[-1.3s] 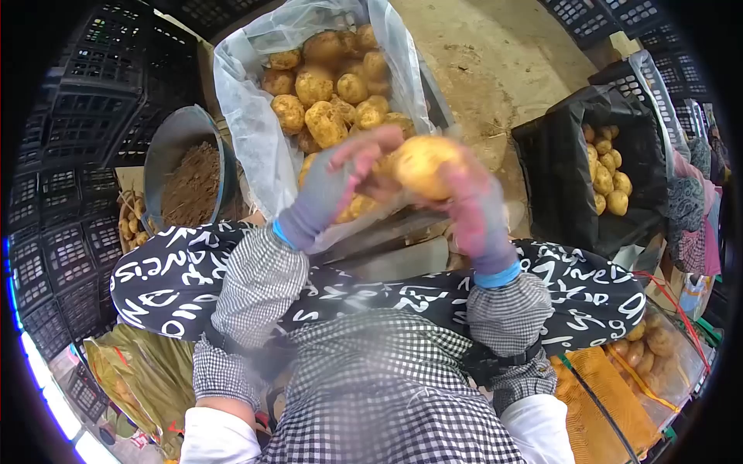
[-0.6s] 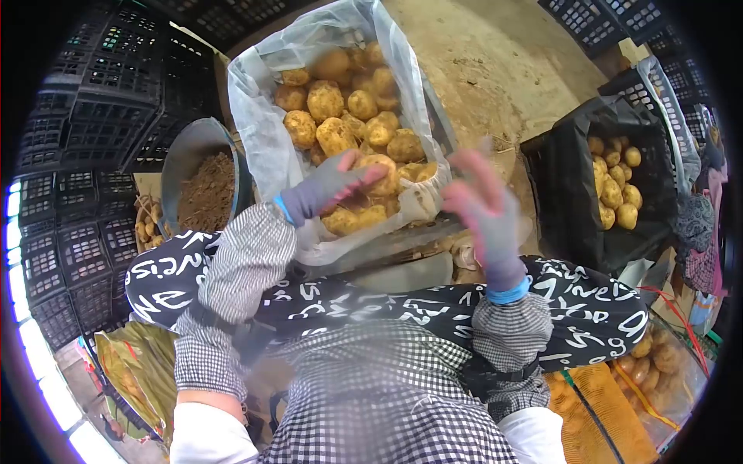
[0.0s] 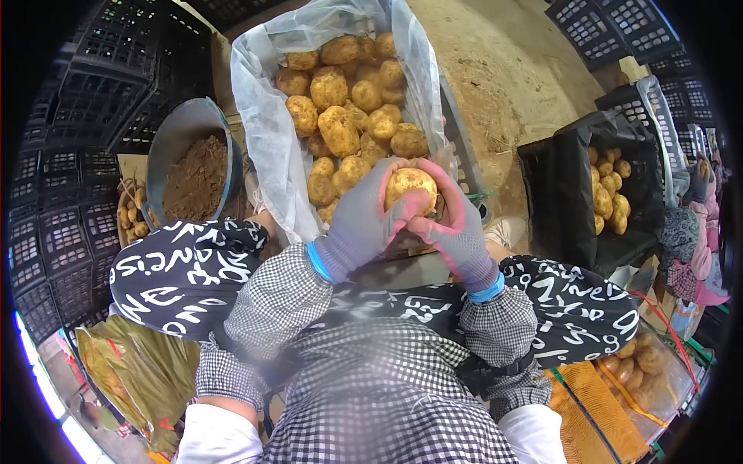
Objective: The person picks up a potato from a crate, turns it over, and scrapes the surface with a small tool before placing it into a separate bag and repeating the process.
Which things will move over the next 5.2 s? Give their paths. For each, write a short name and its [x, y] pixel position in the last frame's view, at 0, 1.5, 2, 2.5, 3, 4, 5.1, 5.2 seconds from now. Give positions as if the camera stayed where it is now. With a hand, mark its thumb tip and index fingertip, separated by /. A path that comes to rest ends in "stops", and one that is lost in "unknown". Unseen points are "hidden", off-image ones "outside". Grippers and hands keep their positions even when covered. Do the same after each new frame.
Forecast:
small round potato: [410, 191] [422, 205] [423, 183] [426, 198] [429, 198] [378, 172] hidden hidden
small scraping knife with green cord: hidden hidden hidden hidden hidden [478, 197] [567, 192] [542, 189]
left hand: [424, 197]/[405, 166] [416, 188]/[412, 191] [418, 215]/[420, 151] [417, 223]/[427, 174] [419, 216]/[432, 173] [369, 150]/[391, 149] [369, 176]/[346, 159] [378, 163]/[356, 158]
right hand: [409, 223]/[420, 166] [443, 187]/[428, 170] [440, 212]/[437, 154] [443, 196]/[438, 167] [455, 185]/[438, 173] [497, 174]/[473, 156] [598, 192]/[586, 160] [567, 175]/[551, 149]

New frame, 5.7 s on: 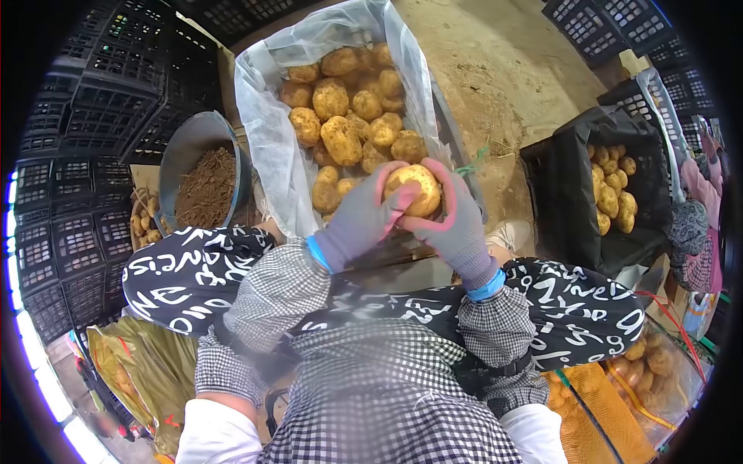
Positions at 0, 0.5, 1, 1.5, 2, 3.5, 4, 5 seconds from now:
round dirt-speckled potato: [413, 190] [414, 193] [414, 199] [406, 191] [405, 179] [398, 185] [392, 185] [397, 178]
small scraping knife with green cord: [504, 198] [471, 211] [438, 223] [447, 199] [455, 175] [415, 184] [417, 184] [426, 172]
left hand: [404, 178]/[405, 180] [398, 186]/[405, 173] [411, 191]/[405, 162] [399, 190]/[388, 178] [412, 199]/[402, 156] [403, 215]/[400, 157] [395, 204]/[402, 158] [399, 191]/[395, 149]
right hand: [406, 220]/[434, 163] [416, 195]/[421, 171] [447, 181]/[415, 188] [427, 185]/[412, 194] [453, 178]/[466, 145] [419, 197]/[416, 173] [420, 204]/[418, 179] [427, 190]/[422, 165]

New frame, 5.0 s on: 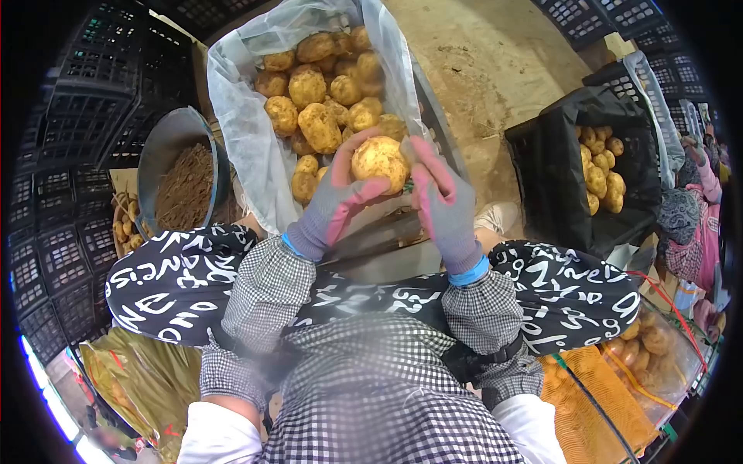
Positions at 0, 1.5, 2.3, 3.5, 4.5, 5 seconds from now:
round dirt-speckled potato: [380, 165] [511, 139] hidden hidden hidden hidden
large oval potato: hidden hidden [388, 147] [386, 175] stops
small scraping knife with green cord: [411, 157] hidden hidden [409, 168] [423, 146] [431, 133]
left hand: [382, 179]/[377, 134] [313, 92]/[313, 81] [370, 143]/[390, 116] [389, 200]/[381, 154] [374, 171]/[374, 127] [396, 205]/[372, 131]
right hand: [412, 176]/[406, 150] [544, 161]/[516, 134] [412, 172]/[428, 125] [412, 176]/[408, 151] [407, 190]/[407, 138] [406, 197]/[407, 139]

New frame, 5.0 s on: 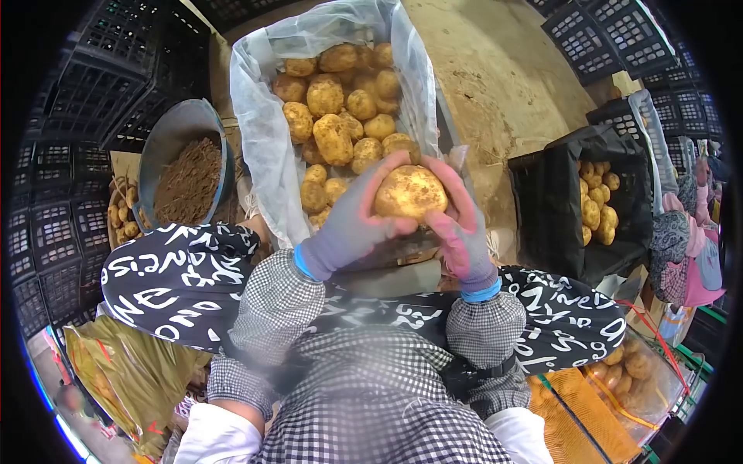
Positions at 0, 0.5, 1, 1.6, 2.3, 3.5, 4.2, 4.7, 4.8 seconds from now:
long oblong potato: hidden hidden hidden hidden hidden [412, 171] [405, 197] [398, 183] [401, 183]
small scraping knife with green cord: [456, 162] [463, 174] [394, 197] [414, 186] [443, 219] hidden hidden [411, 181] [395, 191]
left hand: [417, 226]/[399, 153] [404, 218]/[394, 162] [403, 221]/[394, 167] [389, 218]/[399, 166] [385, 179]/[391, 160] [410, 165]/[411, 152] [377, 173]/[402, 180] [367, 167]/[394, 172] [371, 167]/[400, 176]
right hand: [429, 219]/[431, 165] [461, 189]/[471, 154] [410, 218]/[405, 185] [424, 202]/[422, 178] [442, 187]/[422, 182] [449, 186]/[456, 161] [438, 188]/[419, 174] [419, 204]/[418, 169] [408, 209]/[406, 174]

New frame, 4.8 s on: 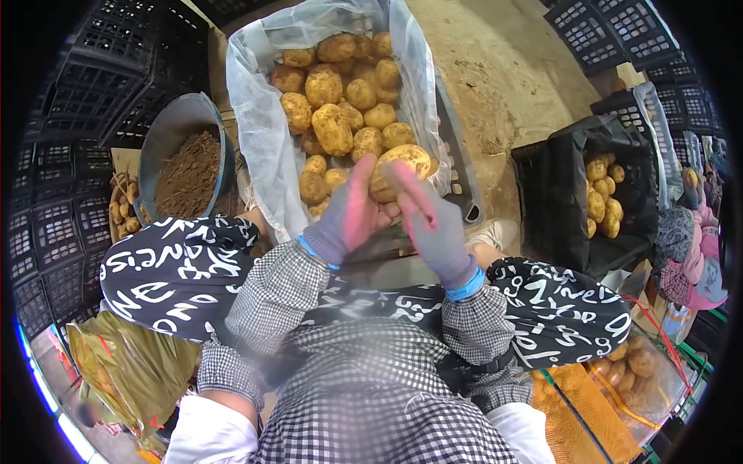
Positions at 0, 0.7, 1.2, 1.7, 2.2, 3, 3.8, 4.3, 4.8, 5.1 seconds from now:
long oblong potato: [399, 172] [389, 172] [392, 171] [392, 175] [390, 176] [394, 171] [415, 183] [416, 185] [405, 165] [404, 170]
small scraping knife with green cord: [392, 180] [393, 179] [382, 188] [418, 164] [416, 168] [413, 169] [445, 143] [454, 137] [419, 174] [439, 163]
left hand: [368, 155]/[398, 165] [360, 160]/[385, 173] [368, 161]/[393, 168] [370, 158]/[390, 149] [366, 164]/[382, 167] [365, 157]/[393, 163] [417, 219]/[411, 153] [390, 177]/[406, 158] [393, 179]/[398, 146] [396, 194]/[393, 147]
right hand: [406, 198]/[404, 162] [399, 208]/[390, 174] [402, 208]/[393, 176] [426, 184]/[424, 155] [419, 189]/[417, 159] [427, 185]/[426, 153] [424, 199]/[423, 151] [435, 191]/[433, 144] [429, 198]/[426, 165] [433, 192]/[432, 160]

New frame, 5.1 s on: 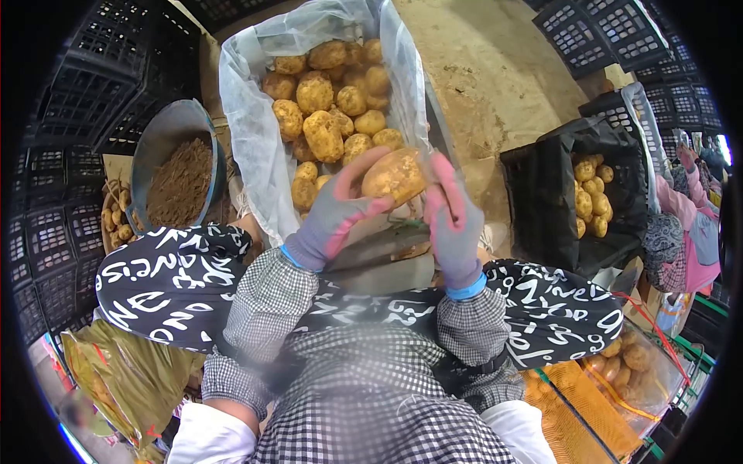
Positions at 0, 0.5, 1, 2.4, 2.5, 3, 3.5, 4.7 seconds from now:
small scraping knife with green cord: [430, 169] [431, 173] [418, 176] [412, 173] [408, 175] [437, 169] [392, 183] [444, 181]
left hand: [389, 201]/[385, 155] [392, 214]/[387, 158] [392, 217]/[388, 161] [391, 202]/[383, 157] [389, 202]/[378, 158] [393, 203]/[382, 154] [393, 204]/[386, 158] [384, 187]/[386, 151]
right hand: [424, 198]/[423, 166] [436, 187]/[437, 158] [422, 194]/[423, 164] [422, 193]/[423, 165] [420, 192]/[422, 162] [449, 181]/[441, 157] [417, 197]/[405, 169] [449, 175]/[434, 161]

